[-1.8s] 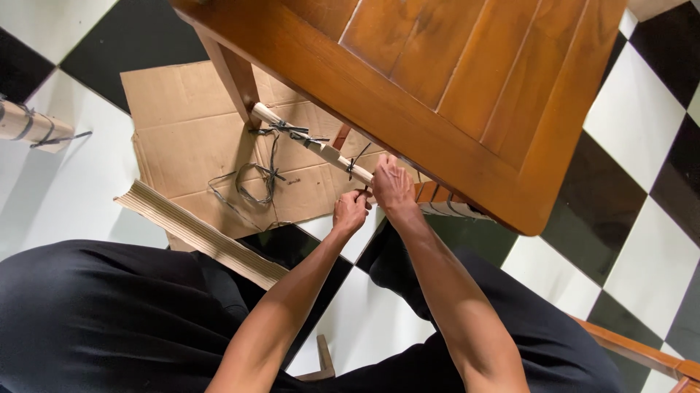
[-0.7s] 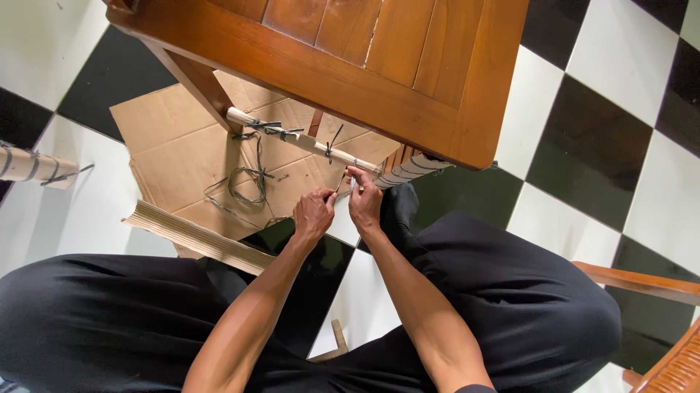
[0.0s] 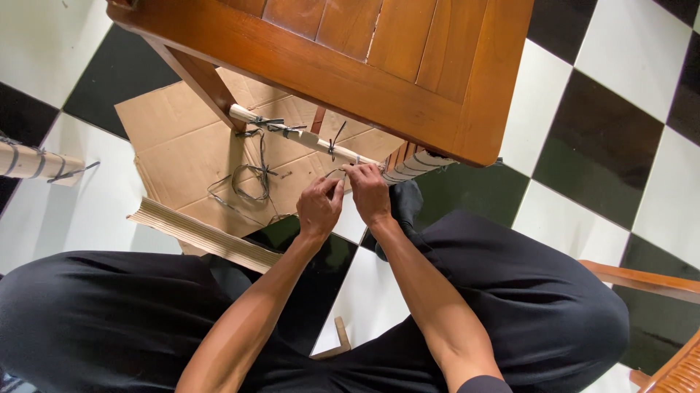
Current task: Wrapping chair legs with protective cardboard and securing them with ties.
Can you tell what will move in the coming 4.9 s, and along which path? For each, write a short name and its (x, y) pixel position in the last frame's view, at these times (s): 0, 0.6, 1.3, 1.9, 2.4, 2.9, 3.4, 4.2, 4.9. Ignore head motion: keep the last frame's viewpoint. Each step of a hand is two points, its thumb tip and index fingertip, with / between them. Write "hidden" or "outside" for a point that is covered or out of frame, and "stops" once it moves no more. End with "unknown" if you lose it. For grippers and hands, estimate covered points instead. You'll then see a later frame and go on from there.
short dark plastic tie: (340, 172) (356, 164) (356, 165) (354, 164) (354, 162) (351, 166) (356, 159) (364, 159) (367, 161)
left hand: (342, 182)/(340, 183) (348, 167)/(352, 166) (349, 163)/(347, 178) (348, 167)/(350, 170) (344, 173)/(344, 172) (340, 174)/(339, 177) (354, 168)/(351, 169) (360, 160)/(356, 157) (359, 157)/(357, 157)
right hand: (350, 175)/(347, 165) (349, 172)/(351, 170) (358, 178)/(354, 168) (356, 172)/(356, 166) (370, 141)/(368, 145) (368, 156)/(374, 150) (355, 170)/(356, 165) (360, 166)/(363, 166) (366, 159)/(369, 163)

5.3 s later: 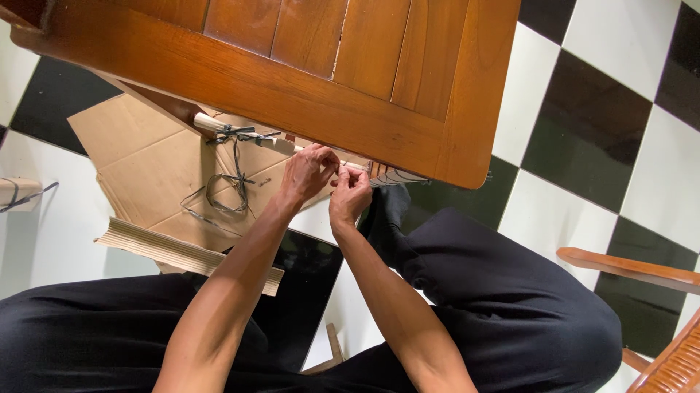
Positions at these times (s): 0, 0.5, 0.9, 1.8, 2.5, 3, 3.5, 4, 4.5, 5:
bundle of dark plastic ties: (224, 192) (224, 192) (224, 192) (224, 192) (224, 192) (224, 192) (224, 192) (232, 175) (231, 173) (216, 183)
small metal cutter: hidden hidden hidden (342, 194) (294, 228) (295, 229) (297, 242) hidden hidden hidden
left hand: (335, 166)/(334, 163) (335, 164)/(334, 159) (333, 170)/(334, 163) (324, 160)/(325, 158) (242, 247)/(230, 235) (221, 220)/(209, 207) (207, 204)/(194, 194) (244, 183)/(235, 172) (239, 178)/(236, 174) (220, 185)/(218, 184)
right hand: (342, 165)/(343, 171) (337, 170)/(339, 169) (337, 171)/(335, 169) (332, 196)/(336, 195) (302, 228)/(305, 222) (292, 244)/(299, 229) (294, 261)/(303, 235) (292, 263)/(305, 235) (288, 265)/(303, 237) (280, 232)/(281, 214)

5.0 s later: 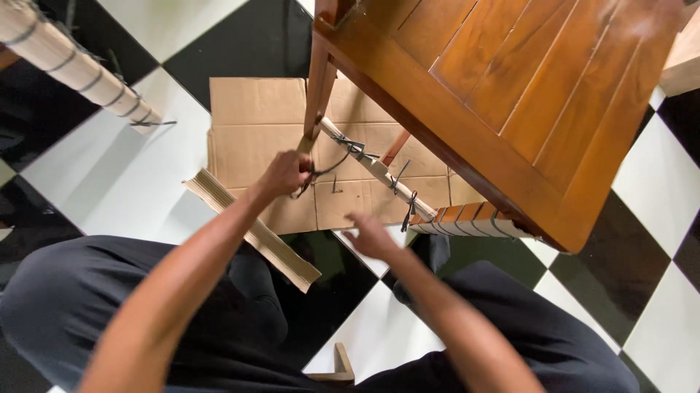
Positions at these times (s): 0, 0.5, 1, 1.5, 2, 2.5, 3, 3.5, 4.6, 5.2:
bundle of dark plastic ties: (311, 175) (348, 211) (337, 204) (345, 200) (387, 184) (398, 212) (360, 227) (367, 230) (357, 221) (360, 227)
left hand: (312, 178)/(309, 177) (343, 222)/(342, 218) (336, 196)/(335, 203) (345, 201)/(344, 205) (318, 184)/(323, 191) (305, 173)/(313, 180) (344, 206)/(351, 212) (358, 228)/(357, 228) (345, 201)/(343, 204) (350, 211)/(346, 210)
right hand: (342, 234)/(346, 220) (382, 182)/(377, 166) (388, 172)/(374, 180) (349, 212)/(356, 215) (388, 181)/(388, 199) (410, 171)/(404, 183) (366, 208)/(363, 215) (367, 207)/(362, 217) (353, 218)/(353, 230) (356, 220)/(353, 229)

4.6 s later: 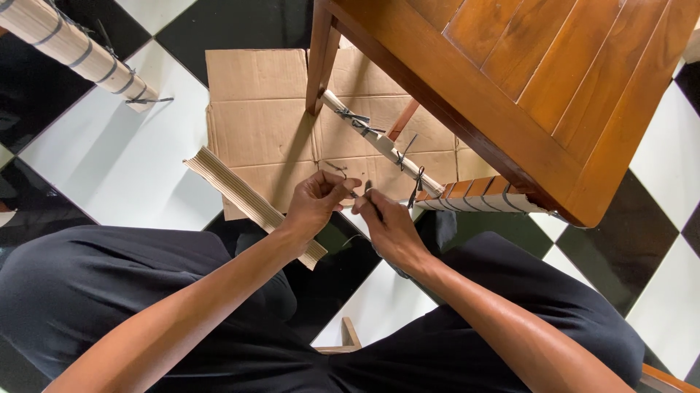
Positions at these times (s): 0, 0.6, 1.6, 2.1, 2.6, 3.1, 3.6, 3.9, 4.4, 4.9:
corrugated cardboard strip: (254, 206) (254, 206) (254, 206) (254, 206) (254, 206) (255, 208) (263, 202) (268, 181) (291, 172) (293, 190)
bundle of dark plastic ties: (364, 202) (367, 208) (369, 203) (382, 204) (384, 208) (389, 217) (388, 215) (387, 215) (385, 213) (387, 188)
left hand: (351, 181)/(349, 185) (357, 191)/(352, 190) (364, 213)/(362, 211) (363, 232)/(361, 231) (291, 222)/(285, 205) (259, 198)/(246, 193) (264, 193)/(250, 195) (264, 172)/(255, 172) (284, 161)/(269, 155) (289, 171)/(288, 165)
right hand: (360, 199)/(359, 211) (363, 201)/(360, 210) (363, 191)/(365, 199) (382, 184)/(378, 199) (367, 223)/(383, 224) (383, 224)/(398, 232) (382, 222)/(397, 227) (382, 221)/(396, 228) (380, 222)/(396, 230) (369, 202)/(384, 209)

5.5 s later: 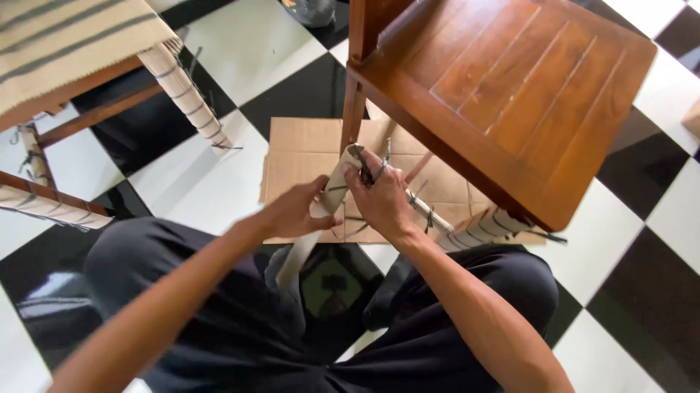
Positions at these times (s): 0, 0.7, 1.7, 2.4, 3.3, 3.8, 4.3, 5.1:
corrugated cardboard strip: (326, 205) (320, 57) (350, 70) (350, 79) (353, 75) (351, 78) (349, 82) (342, 91)
bundle of dark plastic ties: (366, 171) (330, 96) (338, 124) (336, 138) (338, 141) (336, 142) (338, 143) (332, 148)
left hand: (336, 216)/(333, 184) (333, 109)/(329, 85) (353, 101)/(357, 71) (346, 111)/(347, 85) (350, 104)/(349, 84) (350, 106)/(348, 84) (348, 116)/(349, 78) (343, 99)/(339, 74)
right hand: (345, 167)/(351, 157) (320, 150)/(335, 156) (318, 172)/(339, 186) (317, 184)/(336, 194) (317, 188)/(339, 197) (317, 189)/(337, 197) (322, 190)/(342, 202) (321, 181)/(330, 187)

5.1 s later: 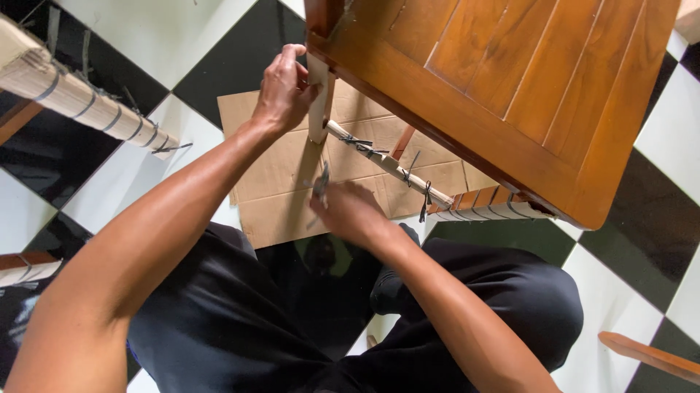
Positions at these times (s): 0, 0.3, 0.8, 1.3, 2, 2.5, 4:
corrugated cardboard strip: (317, 98) (320, 84) (326, 79) (325, 77) (319, 81) (325, 82) (320, 98)
bundle of dark plastic ties: (322, 188) (333, 198) (328, 205) stops
long dark plastic tie: hidden hidden (359, 160) (372, 111) (349, 76) (334, 54) (325, 125)
left hand: (316, 83)/(305, 51) (323, 98)/(306, 45) (323, 79)/(314, 59) (326, 84)/(315, 58) (326, 99)/(315, 61) (330, 101)/(325, 57) (327, 88)/(311, 73)
right hand: (312, 202)/(324, 204) (324, 171)/(321, 174) (345, 154)/(350, 167) (360, 137)/(383, 132) (361, 122)/(372, 124) (378, 141)/(382, 142) (343, 115)/(333, 99)

